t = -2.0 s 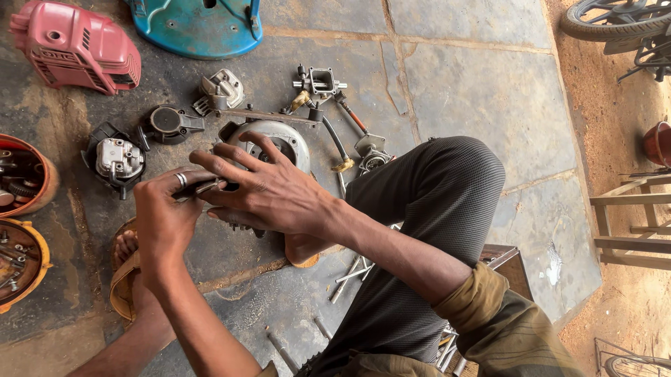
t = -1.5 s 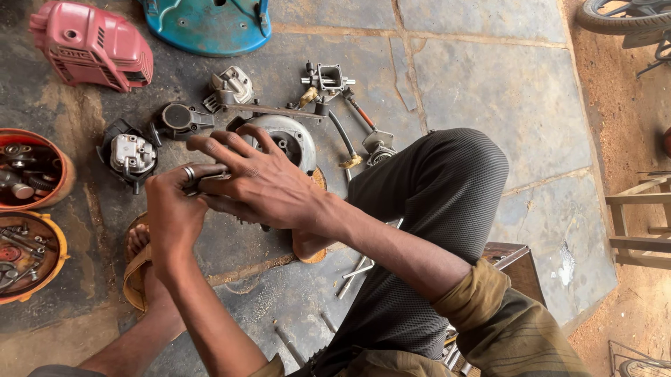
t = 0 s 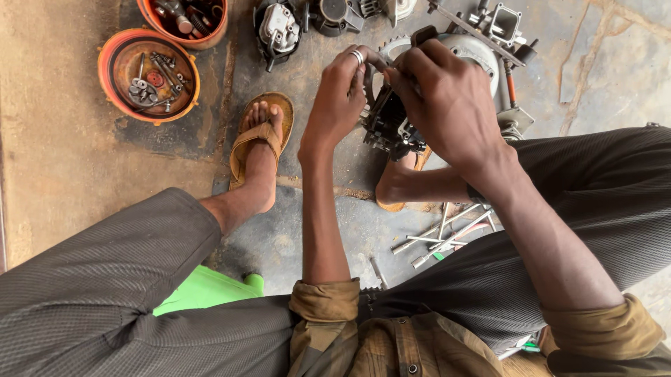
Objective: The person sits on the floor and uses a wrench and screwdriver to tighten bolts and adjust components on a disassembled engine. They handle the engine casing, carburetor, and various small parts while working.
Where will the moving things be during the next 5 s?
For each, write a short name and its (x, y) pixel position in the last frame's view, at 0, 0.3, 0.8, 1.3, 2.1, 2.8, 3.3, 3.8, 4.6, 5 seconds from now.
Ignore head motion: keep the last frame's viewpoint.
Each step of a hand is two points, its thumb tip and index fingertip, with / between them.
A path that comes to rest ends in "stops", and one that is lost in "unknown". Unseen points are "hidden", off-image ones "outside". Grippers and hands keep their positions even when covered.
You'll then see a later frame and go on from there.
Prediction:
metal hex key: hidden hidden hidden (401, 77) hidden hidden hidden hidden (536, 110) (529, 113)
left hand: (365, 66)/(383, 63) (397, 102)/(384, 58) (402, 80)/(396, 43) (362, 58)/(357, 51) (466, 50)/outside (492, 19)/outside outside outside/(617, 7) (562, 24)/outside (565, 27)/(597, 3)
right hand: (391, 73)/(408, 78) (392, 62)/(415, 68) (402, 47)/(416, 66) (402, 88)/(407, 83) (584, 88)/(610, 61) (567, 62)/(569, 43) (606, 80)/(606, 63) (537, 118)/(534, 105) (536, 116)/(526, 106) (525, 116)/(519, 105)

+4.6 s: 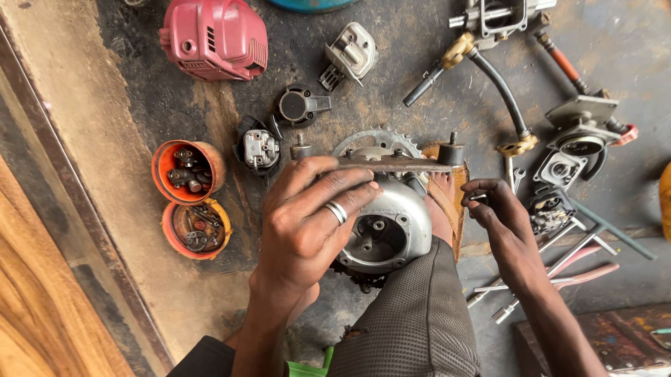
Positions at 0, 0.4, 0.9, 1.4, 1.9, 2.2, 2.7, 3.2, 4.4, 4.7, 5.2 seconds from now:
silver engine assembly with mounting bracket: (380, 220) (380, 220) (380, 220) (380, 220) (380, 220) (380, 220) (380, 220) (380, 220) (349, 220) stops
metal hex key: (477, 197) (475, 197) (474, 196) (470, 194) (468, 192) (462, 193) (446, 193) (279, 213) (291, 215) (296, 210) (295, 207)
left hand: (360, 204)/(368, 183) (356, 214)/(368, 189) (361, 222)/(378, 201) (377, 216)/(381, 198) (373, 209)/(371, 196) (367, 195)/(368, 183) (315, 181)/(343, 163) (314, 212)/(322, 187) (337, 173)/(329, 169) (334, 172)/(327, 166) (335, 179)/(334, 170)
right hand: (475, 207)/(467, 192) (469, 205)/(463, 189) (467, 207)/(462, 188) (458, 204)/(455, 183) (458, 203)/(453, 184) (465, 208)/(452, 197) (451, 213)/(439, 190) (287, 218)/(274, 207) (302, 212)/(284, 209) (303, 212)/(293, 207) (307, 212)/(293, 206)

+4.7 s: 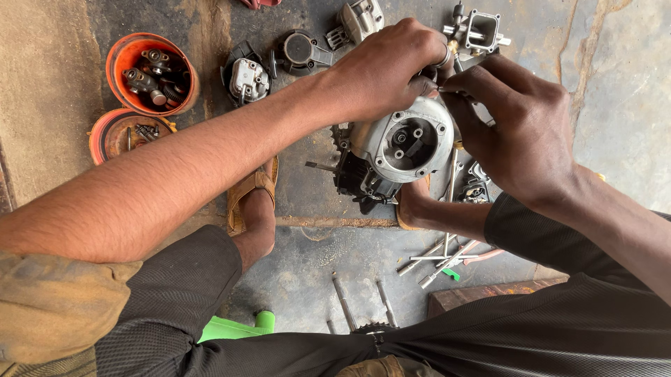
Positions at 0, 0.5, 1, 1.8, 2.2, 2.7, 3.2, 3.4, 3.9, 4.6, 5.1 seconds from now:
left hand: (429, 83)/(428, 75) (425, 91)/(432, 81) (417, 81)/(422, 78) (425, 89)/(426, 85) (424, 93)/(424, 88) (433, 88)/(428, 80) stops
right hand: (448, 93)/(445, 83) (447, 96)/(442, 83) (446, 89)/(448, 80) (446, 98)/(434, 77) (445, 86)/(462, 87) (432, 77)/(453, 92) (461, 92)/(415, 78) (454, 81)/(461, 71) (449, 75)/(446, 67) (432, 103)/(429, 64) (457, 95)/(441, 72)

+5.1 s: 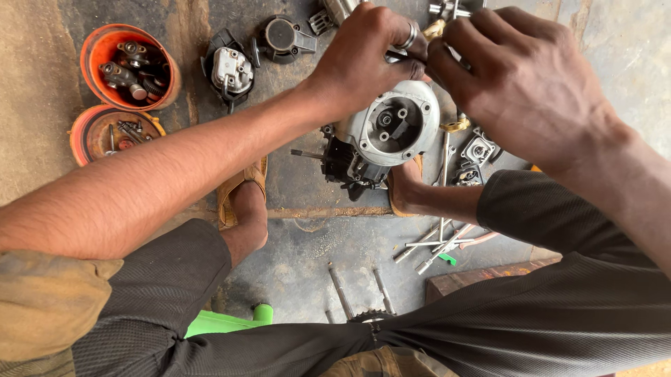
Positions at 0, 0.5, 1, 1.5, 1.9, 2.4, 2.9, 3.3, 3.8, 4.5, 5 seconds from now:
metal hex key: hidden hidden hidden hidden (465, 41) (446, 55) (440, 51) (421, 58) (435, 66) (462, 46) (460, 50)
left hand: (426, 69)/(426, 55) (417, 82)/(401, 63) (417, 63)/(415, 56) (424, 67)/(423, 50) (417, 62)/(413, 46) (416, 65)/(414, 53) (419, 66)/(412, 51) (414, 57)/(422, 43) (419, 60)/(419, 45) (418, 71)/(415, 56) (415, 70)/(410, 47)
right hand: (459, 77)/(443, 50) (462, 75)/(430, 54) (452, 80)/(427, 52) (449, 64)/(461, 50) (448, 74)/(435, 47) (450, 78)/(413, 48) (457, 67)/(421, 51) (437, 62)/(440, 51) (438, 60)/(425, 44) (456, 83)/(447, 50) (452, 83)/(434, 55)

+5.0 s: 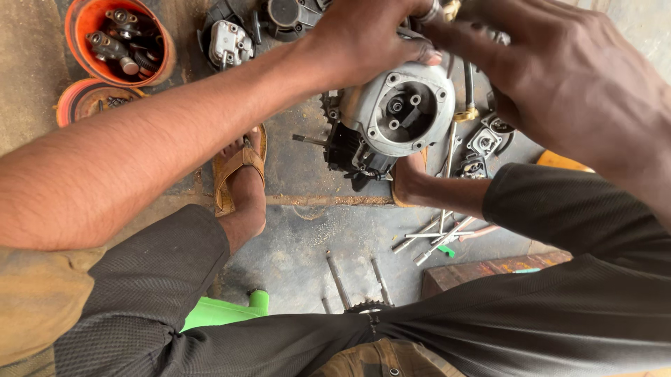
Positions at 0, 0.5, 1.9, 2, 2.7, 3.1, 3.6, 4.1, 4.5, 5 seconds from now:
metal hex key: (489, 34) (449, 52) (464, 58) (458, 46) (452, 53) (455, 52) (475, 51) (483, 36) (464, 51) (461, 56)
left hand: (431, 56)/(427, 31) (439, 56)/(437, 38) (437, 53)/(438, 43) (441, 58)/(438, 40) (445, 60)/(442, 43) (446, 62)/(442, 43) (446, 56)/(442, 36) (444, 56)/(438, 33) (447, 62)/(439, 41) (444, 58)/(439, 35)
right hand: (477, 71)/(459, 39) (455, 67)/(476, 48) (497, 76)/(443, 48) (499, 78)/(446, 44) (457, 61)/(465, 39) (472, 71)/(472, 47) (470, 75)/(455, 50) (475, 62)/(464, 38) (473, 61)/(480, 31) (477, 29)/(452, 23)

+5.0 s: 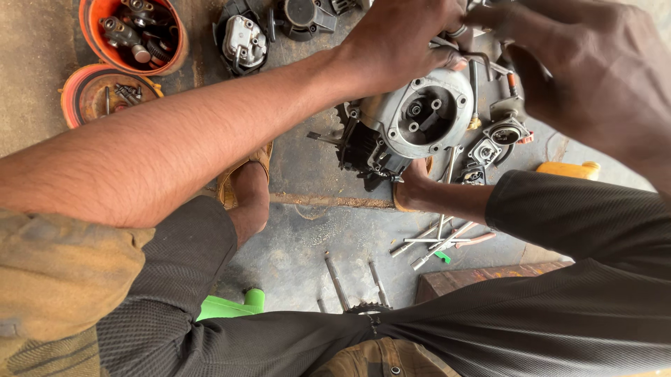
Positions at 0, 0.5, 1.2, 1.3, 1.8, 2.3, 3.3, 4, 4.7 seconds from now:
silver engine assembly with mounting bracket: (414, 115) (412, 115) (412, 110) (408, 113) (405, 128) (411, 127) stops
metal hex key: (484, 61) (488, 62) (500, 38) (497, 44) (482, 72) (486, 55) (505, 72) (492, 74) (485, 59)
left hand: (460, 64)/(457, 41) (457, 63)/(453, 44) (424, 94)/(465, 28) (416, 94)/(468, 31) (410, 115)/(457, 52) (414, 118)/(434, 50) (416, 115)/(455, 46) (415, 113)/(453, 43) (421, 113)/(462, 39)
right hand: (503, 36)/(478, 28) (498, 31)/(493, 29) (494, 60)/(501, 36) (474, 68)/(493, 62) (508, 91)/(455, 84) (480, 49)/(490, 45) (466, 83)/(463, 69) (455, 74)/(445, 62) (481, 62)/(481, 53)

